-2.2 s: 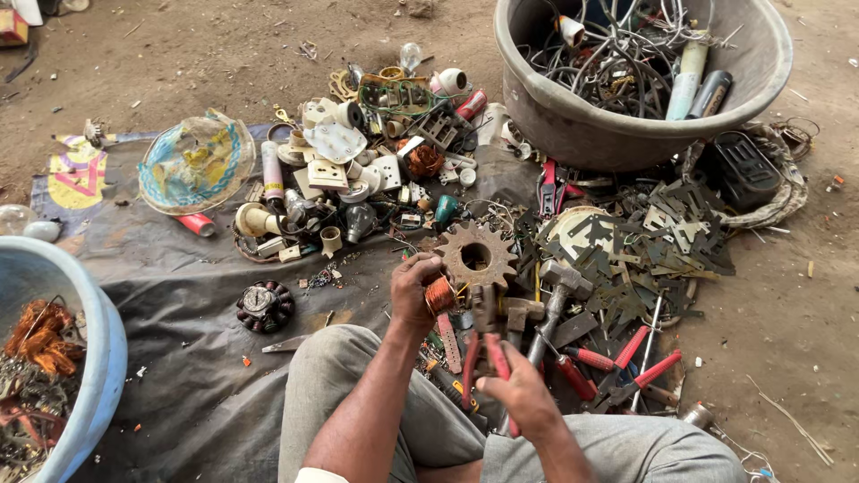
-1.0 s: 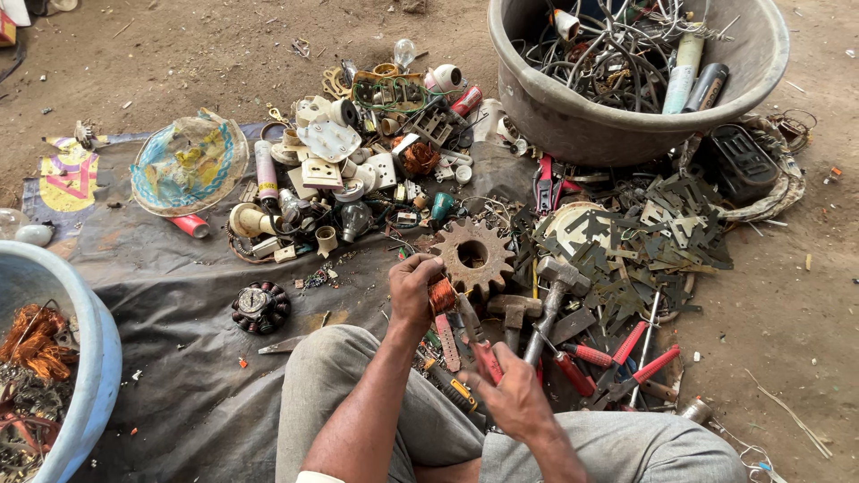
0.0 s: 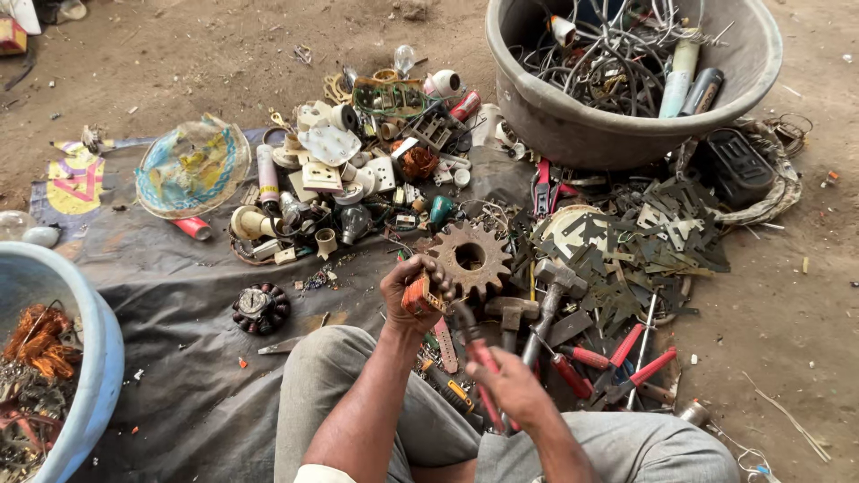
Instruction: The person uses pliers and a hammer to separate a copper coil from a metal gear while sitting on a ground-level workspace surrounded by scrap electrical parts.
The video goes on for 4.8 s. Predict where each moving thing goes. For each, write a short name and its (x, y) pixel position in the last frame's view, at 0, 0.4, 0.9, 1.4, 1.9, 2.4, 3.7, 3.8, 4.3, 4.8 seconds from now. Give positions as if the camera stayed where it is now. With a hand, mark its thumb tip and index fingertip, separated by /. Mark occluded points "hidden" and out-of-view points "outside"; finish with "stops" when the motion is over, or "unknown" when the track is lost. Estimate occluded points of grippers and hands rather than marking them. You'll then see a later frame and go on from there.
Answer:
copper wire coil: (421, 295) (441, 324) (448, 323) (450, 336) (433, 327) (441, 320) (450, 313) (453, 313) hidden hidden
red-handled pliers: (478, 352) (498, 340) (488, 333) (472, 366) (461, 360) stops
large steel-handled hammer: (545, 318) (545, 318) (545, 318) (545, 318) (545, 318) (545, 318) (547, 329) (547, 327) (485, 300) (492, 292)
left hand: (415, 258)/(430, 266) (458, 294)/(464, 278) (453, 283)/(456, 300) (473, 304)/(469, 317) (450, 296)/(455, 304) (444, 284)/(449, 293) (443, 286)/(439, 282) (443, 290)/(441, 283) (445, 283)/(442, 284) (443, 282)/(441, 280)
right hand: (471, 367)/(472, 368) (497, 351)/(485, 344) (475, 343)/(488, 353) (494, 335)/(500, 312) (516, 323)/(515, 313) (520, 323)/(515, 320) (530, 328)/(560, 311) (522, 349)/(572, 323) (509, 349)/(517, 314) (506, 341)/(515, 310)

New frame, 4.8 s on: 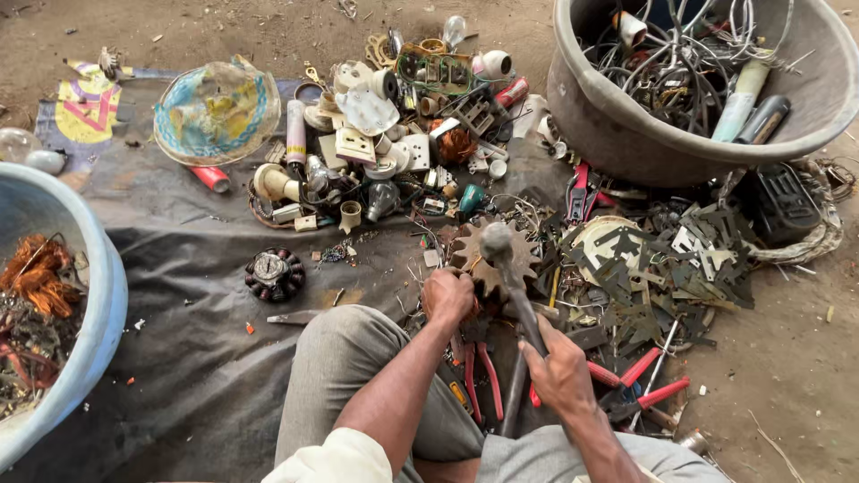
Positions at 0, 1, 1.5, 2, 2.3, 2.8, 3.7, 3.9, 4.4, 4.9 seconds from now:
copper wire coil: hidden hidden (465, 317) (473, 317) (478, 317) (488, 325) (508, 341) (503, 337) (508, 345) (495, 306)
left hand: (463, 278)/(459, 275) (458, 286)/(459, 286) (457, 287)/(454, 297) (503, 322)/(499, 318) (489, 286)/(488, 288) (517, 313)/(516, 316) (526, 308)/(528, 309) (517, 304)/(519, 306) (525, 311)/(528, 312) (473, 264)/(492, 280)
right hand: (524, 348)/(537, 318) (521, 347)/(535, 315) (526, 339)/(532, 323) (513, 325)/(510, 317) (529, 327)/(522, 320) (524, 319)/(519, 313) (585, 303)/(579, 298) (616, 301)/(639, 286) (538, 324)/(538, 316) (547, 328)/(546, 324)

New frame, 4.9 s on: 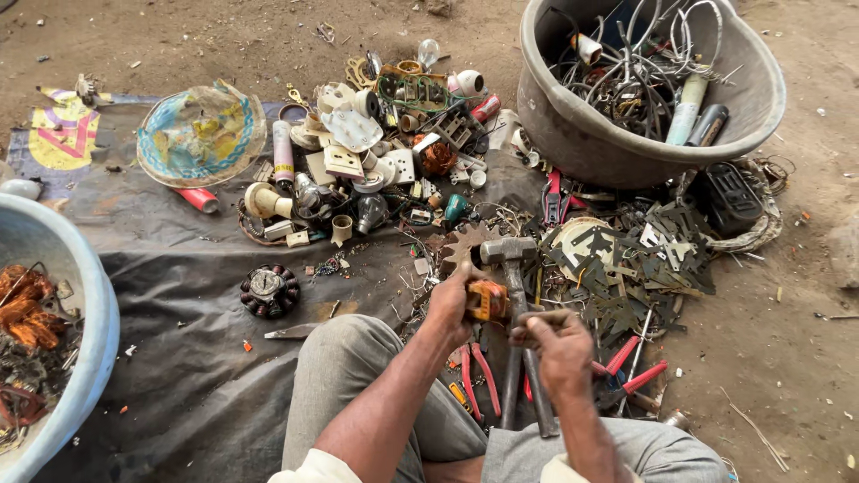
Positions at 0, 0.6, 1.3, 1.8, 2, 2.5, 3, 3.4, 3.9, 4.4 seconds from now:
copper wire coil: (486, 301) (501, 325) (491, 327) (510, 319) (506, 321) (497, 327) (487, 333) (485, 314) (508, 311) (500, 315)
left hand: (464, 262)/(483, 276) (496, 283)/(498, 300) (480, 270)/(497, 301) (512, 283)/(516, 282) (524, 313)/(510, 293) (514, 305)/(508, 302) (472, 281)/(468, 280) (482, 264)/(492, 287) (494, 288)/(496, 284) (490, 301)/(488, 289)
right hand: (536, 319)/(535, 315) (524, 312)/(499, 310) (500, 323)/(484, 312) (489, 333)/(503, 299) (494, 332)/(494, 328) (490, 344)/(492, 342) (476, 324)/(490, 328) (487, 314)/(483, 313) (491, 320)/(503, 303) (483, 330)/(513, 281)

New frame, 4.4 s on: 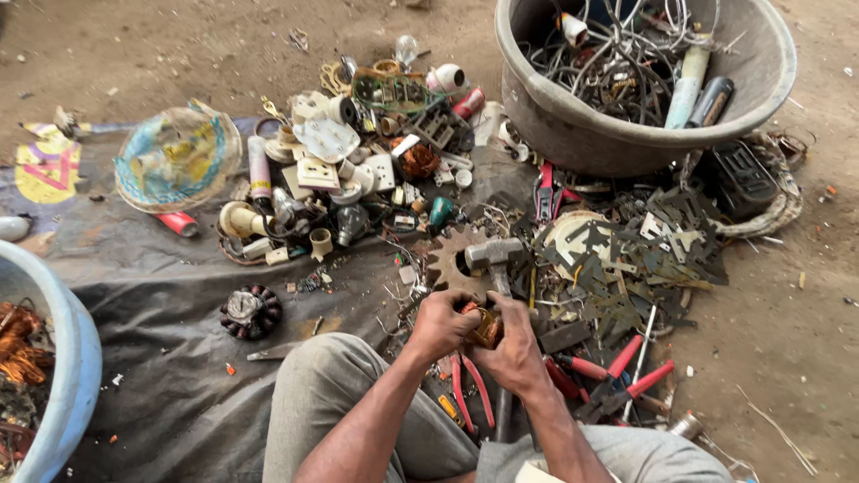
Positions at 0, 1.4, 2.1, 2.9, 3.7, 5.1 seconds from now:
copper wire coil: (486, 327) (495, 337) (480, 343) (480, 345) (439, 295) (456, 308)
orange plastic bobbin frame: (478, 322) (500, 334) (490, 339) (503, 323) (474, 332) (651, 202)
left hand: (475, 313)/(474, 300) (479, 304)/(482, 311) (474, 299)/(471, 301) (479, 307)/(482, 309) (413, 269)/(411, 275) (426, 262)/(430, 276)
right hand: (468, 346)/(496, 292) (519, 312)/(517, 307) (490, 319)/(492, 305) (518, 301)/(506, 300) (481, 332)/(479, 314) (502, 324)/(544, 284)

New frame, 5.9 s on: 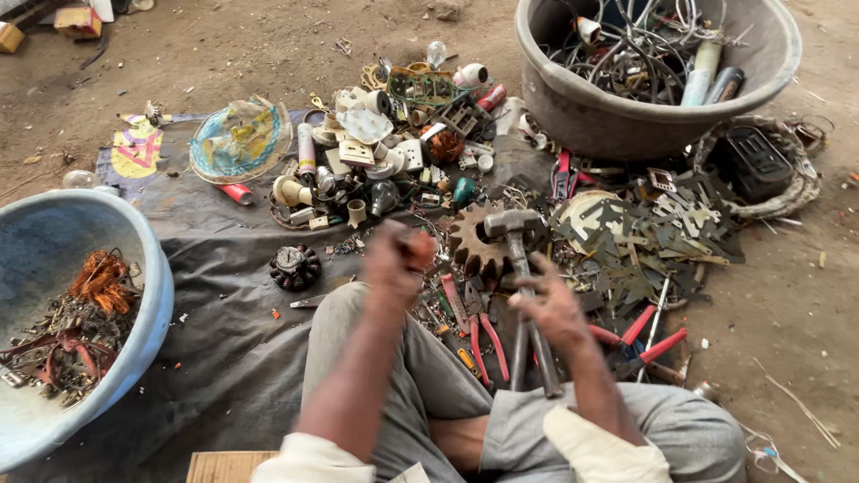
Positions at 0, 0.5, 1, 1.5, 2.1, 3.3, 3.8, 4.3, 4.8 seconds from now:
copper wire coil: (417, 250) (268, 303) (102, 362) stops
large steel-handled hammer: (522, 274) (530, 278) (536, 275) (532, 269) (528, 275) (521, 252) (550, 258) (771, 289) (734, 370)
left hand: (401, 232)/(399, 242) (127, 324)/(109, 338) (332, 248)/(344, 239) (384, 229)/(387, 230) (156, 269)/(144, 271) (472, 243)/(465, 239) (439, 240)/(437, 241) (454, 261)/(453, 267) (451, 268)/(450, 266)
right hand: (517, 306)/(538, 259) (530, 296)/(540, 281) (529, 293)/(542, 278) (528, 284)/(546, 275) (521, 293)/(542, 275) (510, 283)/(528, 270) (549, 308)/(566, 300) (754, 327)/(766, 336) (764, 408)/(787, 404)

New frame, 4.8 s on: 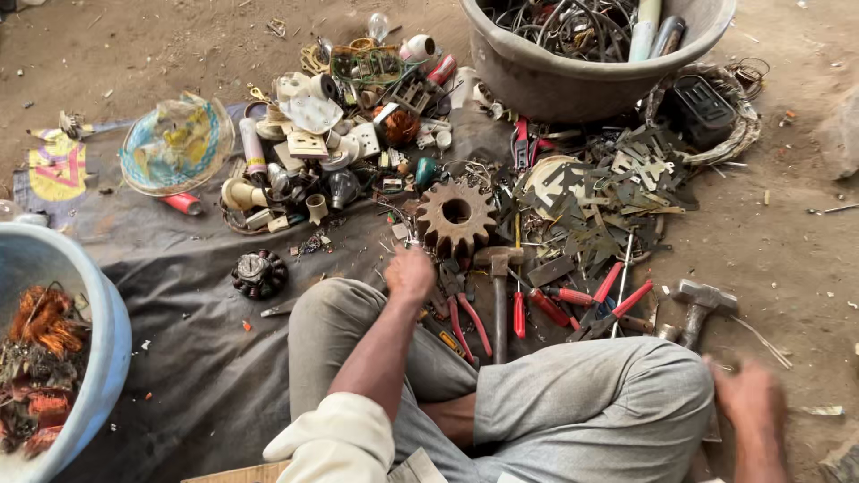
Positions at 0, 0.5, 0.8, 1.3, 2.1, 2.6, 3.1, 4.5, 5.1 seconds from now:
flat pink strip tool: (438, 298) (437, 260) (456, 257) (460, 268) (446, 248) (430, 239) (430, 237) (395, 205) (396, 202)
left hand: (418, 258)/(416, 255) (433, 260)/(435, 251) (446, 260)/(452, 252) (451, 261)/(460, 253) (428, 224)/(424, 225) (421, 225)/(417, 223) (425, 227)/(421, 225) (379, 195)/(373, 195) (380, 192)/(373, 191)
right hand: (719, 356)/(738, 350) (457, 260)/(462, 264) (468, 254)/(464, 250) (468, 274)/(470, 269) (462, 276)/(465, 267) (473, 281)/(462, 274) (482, 276)/(473, 275) (431, 280)/(412, 260) (591, 184)/(598, 181)

